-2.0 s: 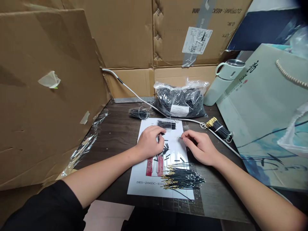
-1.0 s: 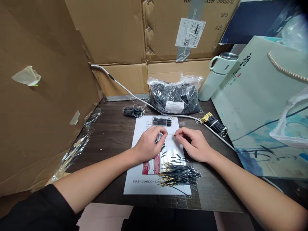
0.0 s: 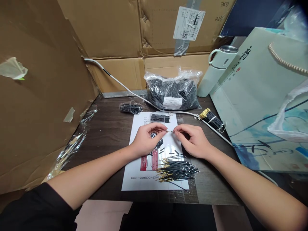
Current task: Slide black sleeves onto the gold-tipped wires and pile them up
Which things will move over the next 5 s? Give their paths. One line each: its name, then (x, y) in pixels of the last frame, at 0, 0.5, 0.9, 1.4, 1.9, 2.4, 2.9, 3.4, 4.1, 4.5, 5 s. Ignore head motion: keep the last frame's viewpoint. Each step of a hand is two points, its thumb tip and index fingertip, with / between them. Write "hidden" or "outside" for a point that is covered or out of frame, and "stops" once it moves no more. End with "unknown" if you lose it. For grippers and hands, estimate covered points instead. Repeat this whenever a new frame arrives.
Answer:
black gold-tipped wire: (173, 132) (173, 134) (173, 134) (173, 134) (171, 136) (171, 136) (171, 134) (171, 135) (174, 131) (181, 125) (182, 126)
left hand: (166, 133)/(167, 129) (167, 134)/(168, 132) (167, 135)/(168, 133) (167, 136)/(169, 134) (168, 137)/(170, 134) (168, 137)/(171, 134) (168, 137)/(169, 133) (168, 136)/(169, 135) (164, 133)/(166, 131) (162, 134)/(163, 133) (162, 132)/(162, 133)
right hand: (176, 133)/(174, 135) (178, 135)/(174, 136) (178, 135)/(174, 136) (179, 135)/(174, 136) (177, 137)/(172, 138) (176, 137)/(171, 138) (176, 135)/(172, 136) (175, 136)/(171, 136) (178, 131)/(174, 131) (183, 126)/(180, 126) (175, 146)/(175, 148)

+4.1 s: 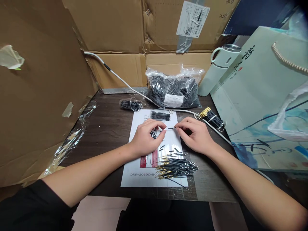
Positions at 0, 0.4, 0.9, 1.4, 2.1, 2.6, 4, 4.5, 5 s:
black gold-tipped wire: (174, 128) (181, 122) stops
black gold-tipped wire: hidden hidden hidden hidden hidden (171, 137) (170, 133) (170, 133) (174, 130)
left hand: (164, 130)/(166, 129) (162, 131)/(163, 130) (162, 129)/(162, 131) (164, 129)/(167, 127) (164, 130)/(166, 130) (164, 130)/(165, 129) (168, 135)/(170, 135) (169, 136)/(169, 133) (165, 130)/(166, 130)
right hand: (178, 128)/(174, 128) (183, 124)/(180, 124) (175, 143)/(174, 145) (176, 153)/(175, 158) (174, 152)/(175, 156) (177, 137)/(174, 139) (174, 134)/(170, 133) (174, 134)/(170, 131) (176, 131)/(174, 128)

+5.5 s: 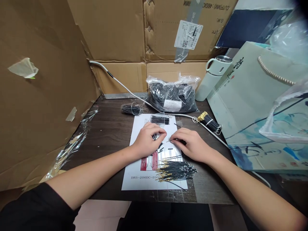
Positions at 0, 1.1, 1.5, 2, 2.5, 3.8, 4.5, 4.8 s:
black gold-tipped wire: (169, 141) (173, 133) (173, 133) (172, 135) stops
right hand: (174, 140)/(171, 142) (178, 134)/(175, 135) (178, 135)/(175, 136) (177, 136)/(174, 137) (176, 137)/(173, 138) stops

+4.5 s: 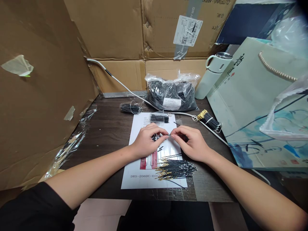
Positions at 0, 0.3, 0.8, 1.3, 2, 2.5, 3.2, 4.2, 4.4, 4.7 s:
black gold-tipped wire: (178, 124) (178, 124) (178, 124) (178, 124) (178, 124) (176, 129) (172, 130) stops
black gold-tipped wire: (170, 135) (170, 135) (170, 135) (171, 134) (178, 125) (175, 129) (172, 130) stops
black gold-tipped wire: hidden hidden hidden hidden hidden hidden hidden hidden (168, 151) (175, 132)
left hand: (168, 137)/(168, 136) (168, 137)/(168, 136) (168, 136)/(168, 136) (168, 136)/(168, 135) (164, 140)/(165, 141) (164, 139)/(164, 141) (165, 135)/(165, 137) (166, 134)/(169, 134) (166, 133)/(168, 132) (165, 132)/(166, 131)
right hand: (173, 136)/(171, 138) (173, 135)/(172, 137) (174, 135)/(172, 137) (174, 134)/(173, 136) (179, 126)/(180, 125) (178, 128)/(178, 130) (174, 132)/(176, 131) (176, 159)/(177, 163) (173, 150)/(175, 154) (178, 133)/(178, 135)

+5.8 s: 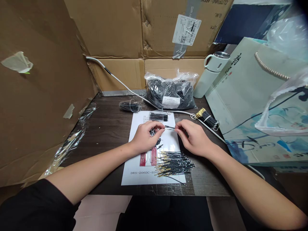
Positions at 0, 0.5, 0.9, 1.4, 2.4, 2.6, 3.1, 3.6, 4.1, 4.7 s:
left hand: (163, 130)/(164, 129) (165, 133)/(167, 133) (165, 133)/(167, 133) (165, 133)/(167, 132) (164, 133)/(167, 132) (164, 133)/(167, 132) (165, 133)/(167, 132) (160, 135)/(160, 135) (162, 147)/(162, 144) (163, 130)/(163, 132)

